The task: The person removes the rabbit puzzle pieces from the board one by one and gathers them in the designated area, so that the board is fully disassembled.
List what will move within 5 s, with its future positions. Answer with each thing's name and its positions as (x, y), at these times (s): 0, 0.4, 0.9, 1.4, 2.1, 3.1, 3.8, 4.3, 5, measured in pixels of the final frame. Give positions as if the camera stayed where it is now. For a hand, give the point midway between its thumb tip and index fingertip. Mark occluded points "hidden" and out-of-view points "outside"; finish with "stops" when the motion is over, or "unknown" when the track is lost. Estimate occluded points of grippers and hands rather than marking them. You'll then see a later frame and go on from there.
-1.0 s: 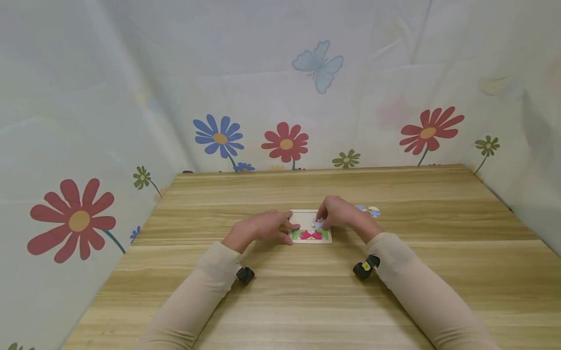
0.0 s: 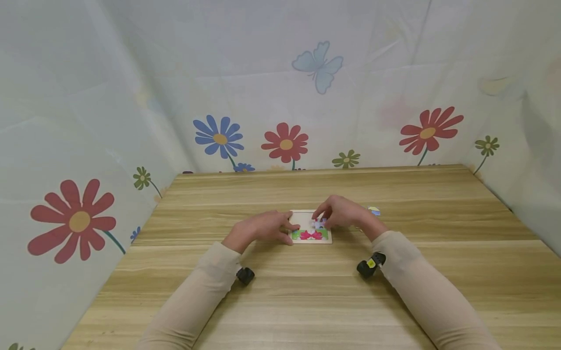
pale blue and white puzzle piece: (320, 224) (320, 224) (320, 224) (325, 220) (375, 216) (378, 224) stops
right hand: (313, 222) (314, 222) (314, 223) (319, 218) (366, 213) (370, 222) (367, 221) (365, 218) (310, 225)

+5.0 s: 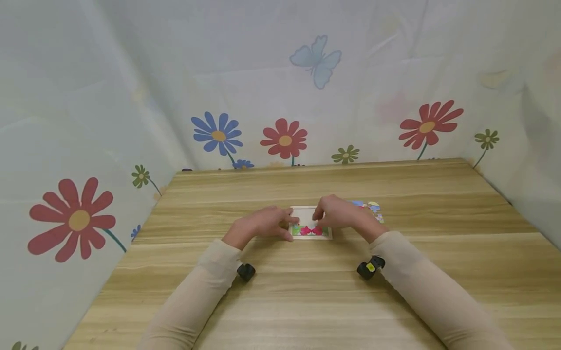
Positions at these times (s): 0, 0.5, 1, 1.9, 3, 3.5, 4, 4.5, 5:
green corner puzzle piece: (296, 230) (296, 230) (296, 230) (296, 228) (324, 223) (341, 227) (344, 232) stops
right hand: (310, 222) (295, 228) (294, 228) (294, 222) (321, 217) (336, 225) (338, 230) (338, 230) (328, 223)

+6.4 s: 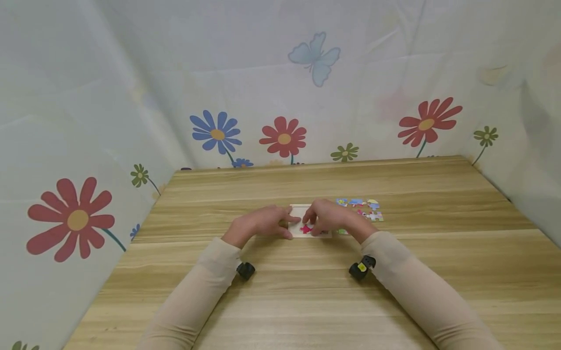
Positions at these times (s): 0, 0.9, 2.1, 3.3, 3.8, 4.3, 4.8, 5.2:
red bow puzzle piece: (308, 229) (307, 229) (323, 227) (359, 229) stops
right hand: (301, 228) (301, 227) (318, 223) (352, 227) (340, 221) (313, 224) stops

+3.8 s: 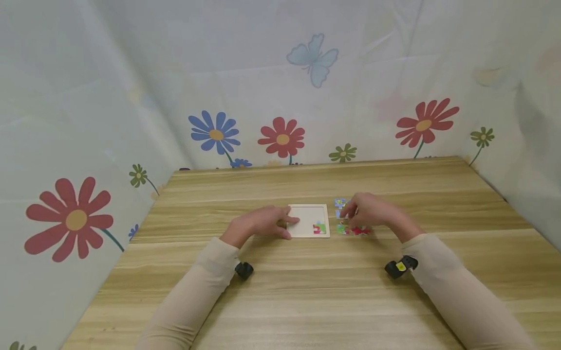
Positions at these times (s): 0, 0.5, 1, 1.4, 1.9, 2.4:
green and red corner puzzle piece: (320, 228) (320, 228) (318, 229) (318, 228) (318, 227) (328, 220)
right hand: (339, 221) (312, 225) (310, 228) (311, 228) (310, 226) (318, 220)

